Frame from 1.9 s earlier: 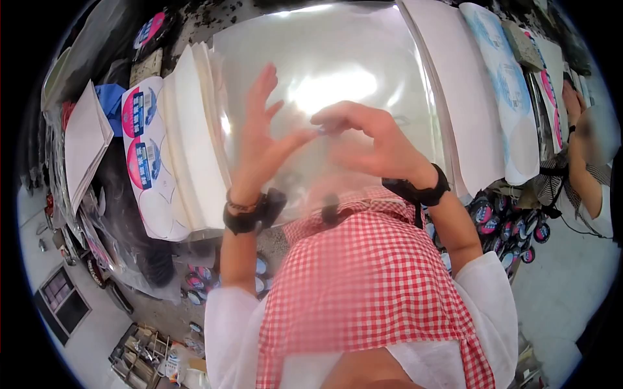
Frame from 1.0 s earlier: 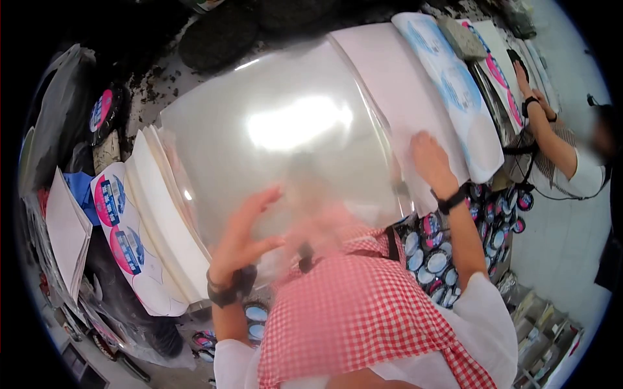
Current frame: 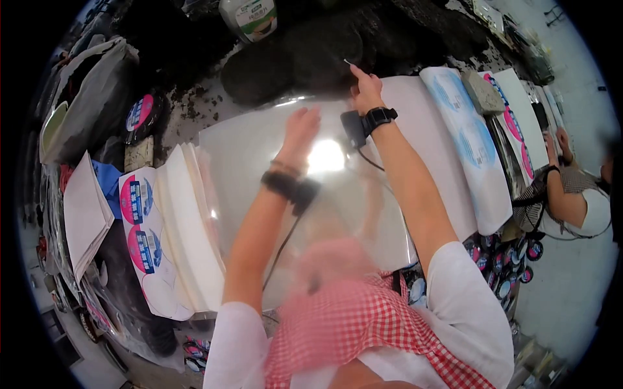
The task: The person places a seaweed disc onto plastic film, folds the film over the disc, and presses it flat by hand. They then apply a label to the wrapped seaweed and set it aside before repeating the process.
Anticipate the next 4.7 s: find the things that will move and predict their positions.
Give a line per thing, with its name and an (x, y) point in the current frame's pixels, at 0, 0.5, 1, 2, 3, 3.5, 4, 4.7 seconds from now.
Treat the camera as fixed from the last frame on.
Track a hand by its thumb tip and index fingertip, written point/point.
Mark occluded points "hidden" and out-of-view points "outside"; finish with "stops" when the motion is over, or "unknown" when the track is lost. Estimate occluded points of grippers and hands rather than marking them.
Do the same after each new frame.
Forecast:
dark round seaweed disc: (326, 54) (306, 140) (303, 199) (303, 199) (297, 203) (304, 213) (303, 211) (302, 191)
clear plastic film sheet: (307, 194) (307, 194) (307, 194) (307, 194) (307, 194) (307, 194) (309, 210) (306, 181)
left hand: (316, 105)/(311, 110) (270, 165)/(272, 150) (410, 251)/(419, 236) (420, 240)/(427, 230) (282, 211)/(254, 203) (289, 287)/(290, 274) (283, 244)/(280, 244) (312, 213)/(292, 195)
right hand: (351, 65)/(357, 70) (388, 180)/(385, 169) (425, 248)/(432, 232) (448, 245)/(450, 233) (321, 195)/(326, 176) (313, 243)/(305, 214) (323, 240)/(319, 227) (334, 228)/(342, 200)

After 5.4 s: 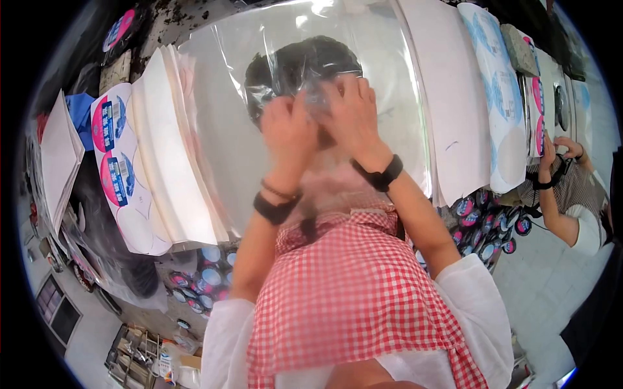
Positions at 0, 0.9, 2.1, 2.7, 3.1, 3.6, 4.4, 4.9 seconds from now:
dark round seaweed disc: (304, 83) (299, 92) (316, 94) (314, 95) (307, 98) (305, 98) (315, 91) (288, 100)
clear plastic film sheet: (304, 80) (302, 95) (295, 95) (307, 94) (308, 97) (309, 98) (324, 80) (313, 88)
round light blue label: (504, 95) (504, 95) (510, 99) (586, 164) (304, 86) (301, 92) (314, 89) hidden
left hand: (306, 117)/(304, 93) (302, 106)/(297, 84) (317, 87)/(322, 76) (314, 81)/(309, 68) (318, 98)/(312, 75) (313, 94)/(297, 67) (287, 114)/(259, 99) (137, 176)/(129, 174)
right hand: (318, 110)/(328, 81) (308, 96)/(305, 69) (492, 101)/(496, 97) (579, 171)/(577, 160) (341, 119)/(320, 97) (306, 82)/(304, 53) (350, 91)/(380, 64) (313, 160)/(290, 128)

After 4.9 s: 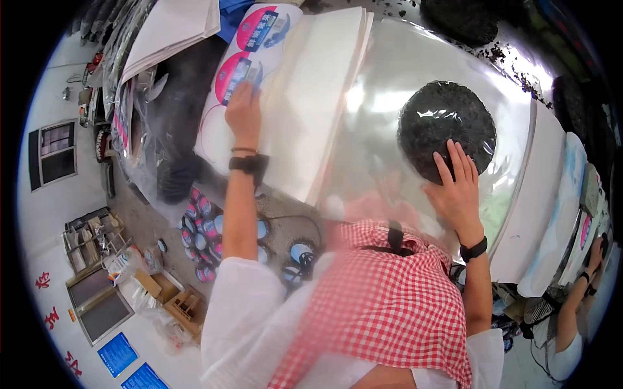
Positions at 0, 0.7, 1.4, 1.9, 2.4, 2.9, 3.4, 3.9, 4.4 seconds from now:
dark round seaweed disc: (574, 119) (574, 119) (574, 119) (574, 119) (535, 60) (548, 70) (476, 193) (465, 158) (459, 166)
round pink and blue label: (237, 79) (221, 84) (456, 121) (453, 124) hidden hidden hidden hidden hidden
left hand: (258, 91)/(251, 83) (219, 80)/(221, 82) (426, 147)/(454, 135) (419, 96)/(413, 76) (172, 169)/(171, 55) (461, 104)/(456, 96) (443, 181)/(437, 148) (418, 152)/(426, 121) (369, 221)/(376, 207)
right hand: (431, 188)/(438, 153) (433, 184)/(441, 152) (468, 159)/(486, 138) (481, 162)/(492, 140) (544, 73)/(556, 93) (557, 88)/(552, 87) (498, 199)/(504, 185) (447, 180)/(458, 156) (436, 196)/(448, 165)

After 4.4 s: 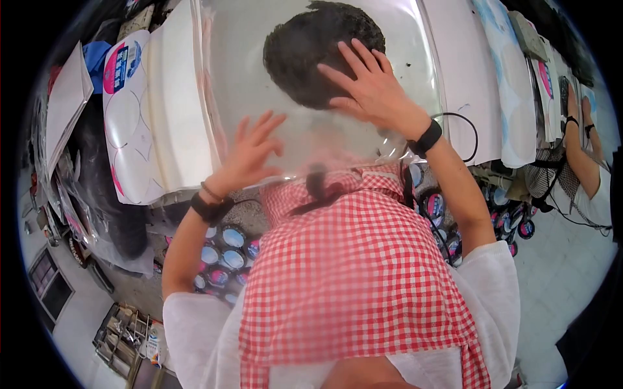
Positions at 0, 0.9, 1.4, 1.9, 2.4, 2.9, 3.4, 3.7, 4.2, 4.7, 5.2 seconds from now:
dark round seaweed disc: (322, 54) (319, 61) (320, 53) (318, 54) (321, 45) (322, 41) (322, 26) (321, 31) (316, 30) (320, 32) (321, 32)
clear plastic film sheet: (321, 83) (321, 83) (321, 84) (321, 86) (319, 64) (323, 49) (317, 45) (319, 49) (318, 55) (319, 64) (318, 71)
left hand: (282, 169)/(281, 151) (276, 162)/(271, 154) (281, 143)/(273, 140) (280, 137)/(273, 140) (352, 76)/(316, 45) (324, 64)/(309, 39) (324, 56)/(321, 29) (322, 60)/(316, 44) (322, 40)/(312, 26) (330, 49)/(311, 25) (336, 46)/(316, 13)
right hand: (335, 105)/(323, 66) (325, 101)/(314, 64) (339, 86)/(334, 82) (340, 80)/(330, 82) (352, 75)/(350, 71) (395, 82)/(419, 52) (338, 50)/(344, 27) (326, 60)/(332, 45) (327, 39)/(327, 10) (323, 41)/(318, 23) (323, 40)/(322, 13)

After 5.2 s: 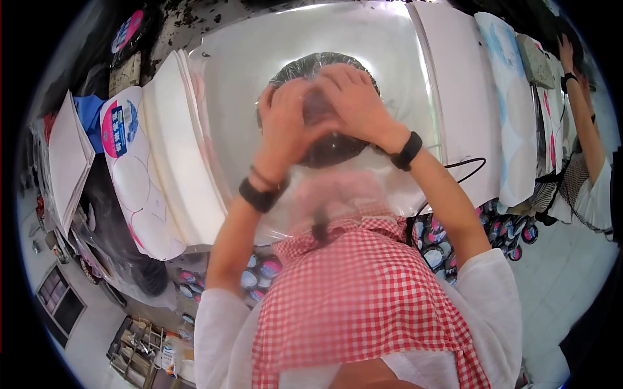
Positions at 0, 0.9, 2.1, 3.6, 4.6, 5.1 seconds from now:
round light blue label: (499, 43) (499, 43) (499, 43) hidden (321, 107) (319, 107)
left hand: (334, 121)/(312, 85) (331, 101)/(335, 86) (324, 101)/(338, 82) (325, 99)/(316, 73) (316, 107)/(283, 75) (243, 123)/(239, 96)
right hand: (321, 111)/(317, 83) (421, 64)/(427, 45) (491, 52)/(494, 49) (593, 97)/(582, 94) (308, 97)/(300, 68) (282, 117)/(279, 87)

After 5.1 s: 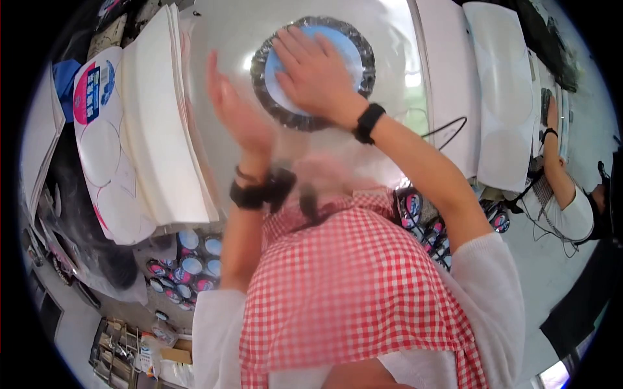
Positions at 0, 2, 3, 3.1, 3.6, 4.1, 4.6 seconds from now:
dark round seaweed disc: (313, 73) (347, 68) (260, 63) (59, 324) hidden hidden hidden
dark round seaweed disc: outside outside outside outside outside outside (315, 77)
clear plastic film sheet: (313, 73) (347, 68) (260, 63) (59, 324) hidden hidden hidden
round pink and blue label: (93, 91) hidden (258, 54) hidden hidden hidden hidden
left hand: (238, 74)/(233, 49) (32, 196)/(32, 184) (170, 90)/(175, 61) (64, 217)/(51, 170) outside outside (278, 130)/(273, 99)
right hand: (278, 73)/(279, 42) (389, 88)/(405, 56) (381, 79)/(385, 28) (401, 56)/(398, 1) outside outside (313, 128)/(309, 94)

